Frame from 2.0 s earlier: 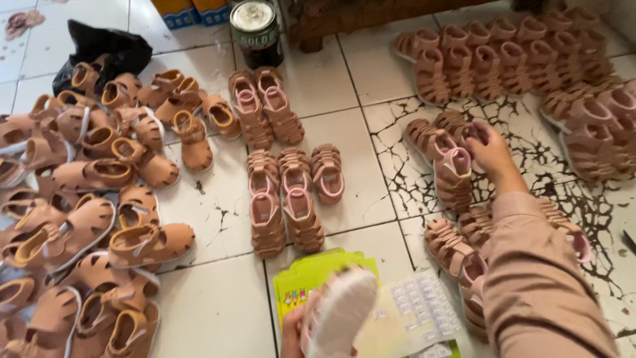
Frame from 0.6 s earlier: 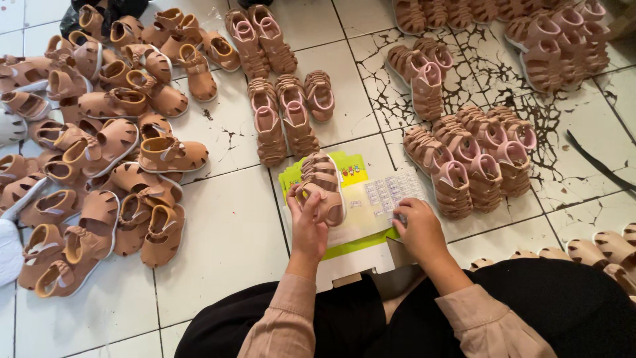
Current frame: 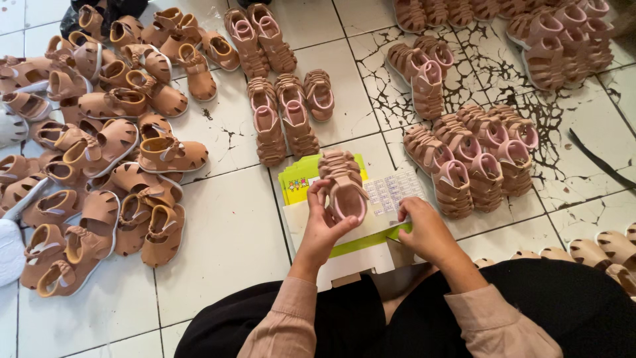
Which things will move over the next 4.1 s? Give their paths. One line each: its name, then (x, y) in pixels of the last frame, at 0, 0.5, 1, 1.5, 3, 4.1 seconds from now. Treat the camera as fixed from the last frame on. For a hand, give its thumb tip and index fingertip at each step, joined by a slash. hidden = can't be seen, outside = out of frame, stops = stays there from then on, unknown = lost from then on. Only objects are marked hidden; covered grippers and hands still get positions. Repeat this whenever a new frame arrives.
pink strappy sandal: (344, 187) (369, 191) (369, 191) (371, 190) (575, 138) (557, 142)
sheet of size stickers: (370, 204) (319, 209) (319, 209) (319, 209) (370, 202) (368, 200)
left hand: (356, 219)/(329, 181) (380, 236)/(354, 188) (382, 236)/(356, 188) (382, 233)/(357, 187) (349, 203)/(347, 189) (360, 208)/(352, 182)
right hand: (401, 226)/(403, 216) (406, 206)/(399, 189) (391, 212)/(381, 192) (389, 209)/(381, 190) (560, 151)/(572, 132) (542, 149)/(540, 131)

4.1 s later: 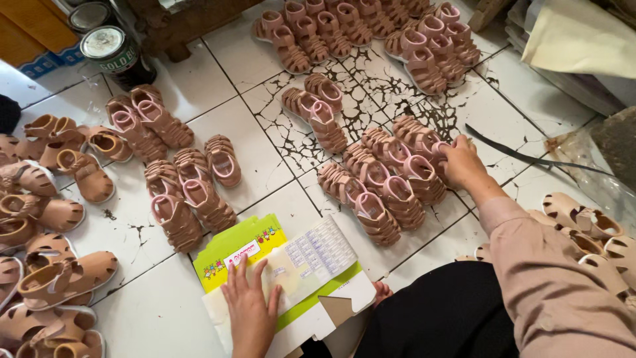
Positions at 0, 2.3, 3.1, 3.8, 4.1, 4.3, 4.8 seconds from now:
sheet of size stickers: (285, 273) (332, 222) (293, 309) (297, 287) stops
bunch of pink strappy sandals: (434, 48) (497, 22) (515, 230) outside outside outside outside
left hand: (278, 287)/(261, 261) (344, 239)/(341, 219) (356, 334)/(349, 310) outside outside outside outside
right hand: (436, 166)/(429, 150) (499, 30)/outside (542, 250)/(554, 200) outside outside outside outside

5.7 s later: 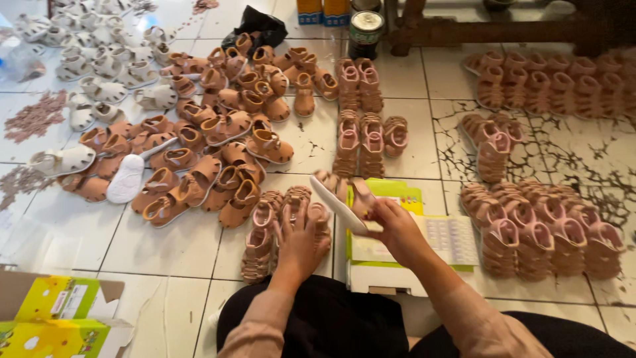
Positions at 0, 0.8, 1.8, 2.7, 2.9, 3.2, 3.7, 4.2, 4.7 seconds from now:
sheet of size stickers: (429, 240) (429, 240) (413, 234) (417, 234) (416, 234) (415, 235) (414, 232) (432, 224) (432, 224)
pink strappy sandal: (344, 202) (389, 219) (369, 226) stops
left hand: (334, 237)/(324, 211) (380, 235)/(362, 202) (350, 212)/(368, 213) (353, 212)/(371, 213) (352, 213)/(370, 212) (352, 213)/(369, 213) (348, 212)/(371, 211) (343, 210)/(377, 207) (342, 208)/(376, 203)
right hand: (378, 200)/(372, 206) (409, 230)/(387, 226) (423, 235)/(431, 220) (423, 234)/(431, 224) (426, 233)/(430, 222) (423, 232)/(428, 229) (416, 230)/(427, 223) (394, 245)/(382, 228) (394, 247)/(380, 224)

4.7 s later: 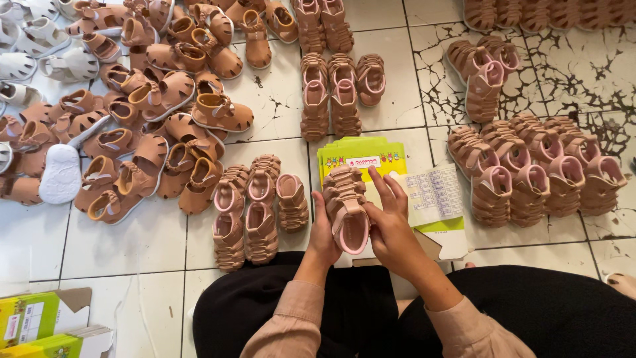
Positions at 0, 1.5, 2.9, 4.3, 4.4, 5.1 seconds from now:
sheet of size stickers: (417, 199) (417, 199) (417, 199) (417, 199) (417, 199) (404, 204)
pink strappy sandal: (347, 209) (342, 205) outside outside stops
pink strappy sandal: (291, 202) (291, 202) hidden (374, 229) (354, 226) (345, 202)
left hand: (311, 190)/(351, 177) (310, 188)/(349, 184) (301, 133)/(308, 126) (357, 251)/(349, 220) (335, 236)/(343, 210) (319, 199)/(343, 187)
right hand: (375, 229)/(357, 206) (366, 220)/(351, 209) outside (429, 218)/(406, 226) (445, 202)/(433, 203) (401, 202)/(404, 197)

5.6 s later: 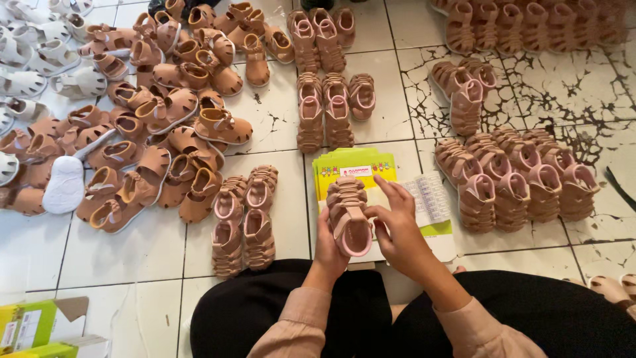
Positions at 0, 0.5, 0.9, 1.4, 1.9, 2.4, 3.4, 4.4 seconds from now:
pink strappy sandal: (350, 216) (350, 217) (349, 220) (342, 216) (333, 200) (338, 197) (502, 113) (494, 99)
left hand: (324, 206)/(351, 195) (327, 207)/(356, 196) (326, 207)/(359, 196) (321, 207)/(353, 198) (304, 195)/(327, 185) (316, 184)/(340, 180) (325, 176)/(344, 174) (290, 169)/(295, 161)
right hand: (378, 224)/(366, 215) (373, 227)/(362, 214) (375, 227)/(365, 224) (367, 233)/(347, 223) (366, 219)/(373, 220) (369, 206)/(371, 201) (487, 74)/(493, 73) (330, 143)/(323, 137)

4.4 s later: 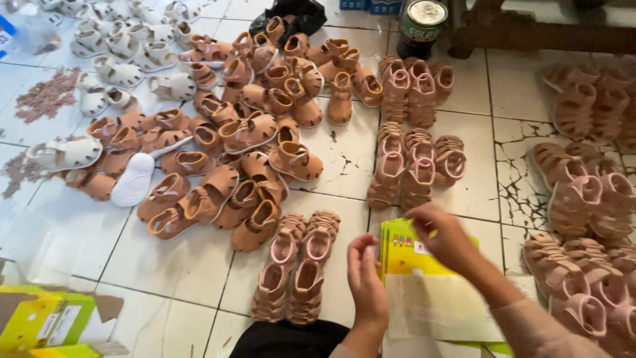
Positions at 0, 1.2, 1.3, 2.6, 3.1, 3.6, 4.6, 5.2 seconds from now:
sheet of size stickers: (447, 308) (463, 313) (460, 309) (454, 295) stops
pink strappy sandal: (319, 236) (391, 238) (384, 236) (392, 244) stops
left hand: (367, 250)/(373, 240) (428, 311)/(373, 262) (425, 310)/(371, 263) (395, 281)/(393, 257) stops
right hand: (417, 225)/(409, 216) outside/(521, 327) outside/(519, 323) (489, 330)/(499, 314) (487, 331)/(497, 324) (492, 333)/(489, 321) (483, 335)/(495, 325) (484, 335)/(486, 329)

